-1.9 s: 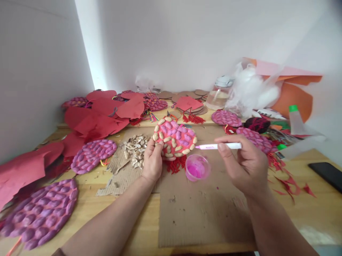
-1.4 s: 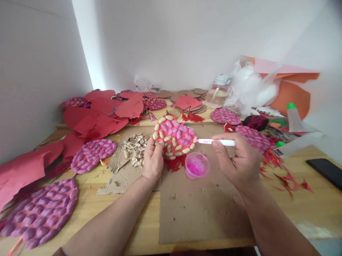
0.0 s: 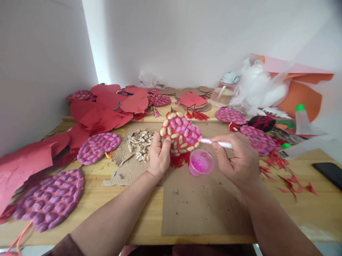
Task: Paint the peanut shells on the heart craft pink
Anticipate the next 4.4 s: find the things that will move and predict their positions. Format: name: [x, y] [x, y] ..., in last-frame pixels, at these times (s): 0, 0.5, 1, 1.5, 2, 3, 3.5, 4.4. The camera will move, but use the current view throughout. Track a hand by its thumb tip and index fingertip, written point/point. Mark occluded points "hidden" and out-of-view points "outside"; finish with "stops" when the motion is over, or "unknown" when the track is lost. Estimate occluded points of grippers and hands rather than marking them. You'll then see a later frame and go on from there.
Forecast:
white marker with pink tip: [216, 143] [219, 140] [221, 140] [222, 140] [219, 140] [220, 140] [222, 138] [220, 140]
left hand: [172, 135]/[170, 136] [169, 136]/[169, 138] [172, 135]/[170, 137] [171, 135]/[169, 134] [168, 134]/[166, 131] stops
right hand: [214, 144]/[212, 143] [219, 140]/[218, 139] [220, 140]/[219, 138] [221, 140]/[219, 138] [220, 141]/[218, 139] [221, 140]/[218, 137] [223, 139]/[220, 136] [221, 141]/[218, 138]

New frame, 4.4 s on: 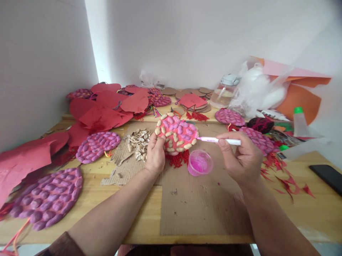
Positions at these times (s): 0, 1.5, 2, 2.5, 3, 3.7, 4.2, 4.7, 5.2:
white marker with pink tip: [219, 141] [225, 138] [224, 139] [227, 137] [224, 139] [226, 139] [228, 138] [221, 150] [204, 159]
right hand: [220, 142]/[218, 139] [229, 136]/[225, 136] [228, 136]/[225, 136] [232, 134]/[227, 134] [228, 135]/[224, 137] [231, 135]/[227, 137] [231, 137]/[228, 135] [221, 146]/[219, 148] [203, 160]/[202, 163]

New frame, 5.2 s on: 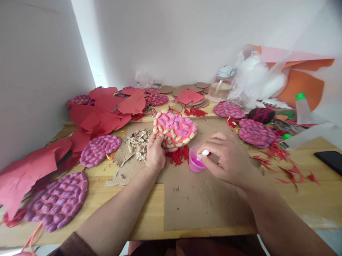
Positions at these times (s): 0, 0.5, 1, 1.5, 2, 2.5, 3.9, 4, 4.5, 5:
red heart craft with tan and pink peanut shells: [175, 129] [175, 130] [178, 134] stops
white marker with pink tip: [203, 154] [210, 148] [225, 132] [226, 131] [225, 132] [224, 132] [224, 133] [223, 133] [223, 132] [221, 134]
right hand: [202, 155]/[201, 158] [208, 146]/[208, 149] [233, 126]/[226, 127] [235, 126]/[228, 126] [232, 126]/[226, 128] [232, 127]/[226, 129] [233, 128]/[225, 129] [233, 128]/[225, 129] [233, 128]/[225, 129] [229, 129]/[222, 130]

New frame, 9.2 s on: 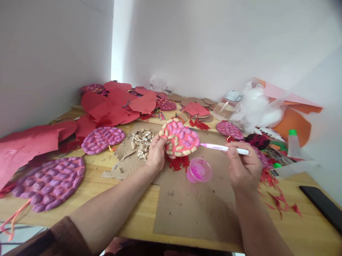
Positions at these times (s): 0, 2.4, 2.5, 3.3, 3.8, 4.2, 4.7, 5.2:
red heart craft with tan and pink peanut shells: [180, 137] [180, 136] [179, 135] [174, 132] [177, 130] [181, 132] stops
white marker with pink tip: [223, 149] [221, 150] [220, 153] [202, 166] [209, 164] [226, 146] [222, 149] [223, 148]
right hand: [229, 147]/[225, 147] [223, 151]/[221, 149] [224, 152]/[221, 151] [200, 163]/[199, 167] [209, 160]/[207, 163] [233, 145]/[227, 145] [224, 150]/[222, 147] [225, 149]/[223, 146]

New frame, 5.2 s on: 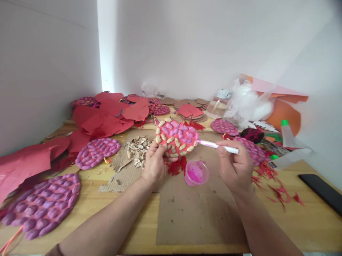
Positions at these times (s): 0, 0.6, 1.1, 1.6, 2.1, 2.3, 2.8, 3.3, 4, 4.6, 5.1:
white marker with pink tip: [217, 146] [217, 147] [214, 149] [211, 151] [208, 152] [209, 152] [208, 153] [210, 152] [209, 153] [203, 167] [199, 169]
left hand: [170, 143]/[167, 139] [171, 142]/[166, 139] [171, 143]/[168, 139] [171, 143]/[169, 140] [172, 144]/[171, 144] [171, 145]/[171, 145] [170, 146]/[172, 145] [170, 144]/[170, 144] [171, 143]/[170, 143] [169, 141]/[168, 139] [169, 142]/[168, 141]
right hand: [220, 148]/[218, 144] [218, 149]/[216, 145] [214, 151]/[212, 149] [210, 153]/[209, 153] [209, 153]/[206, 153] [209, 153]/[207, 154] [208, 154]/[207, 153] [210, 153]/[209, 153] [209, 154]/[207, 153] [201, 166]/[201, 167] [197, 168]/[199, 173]

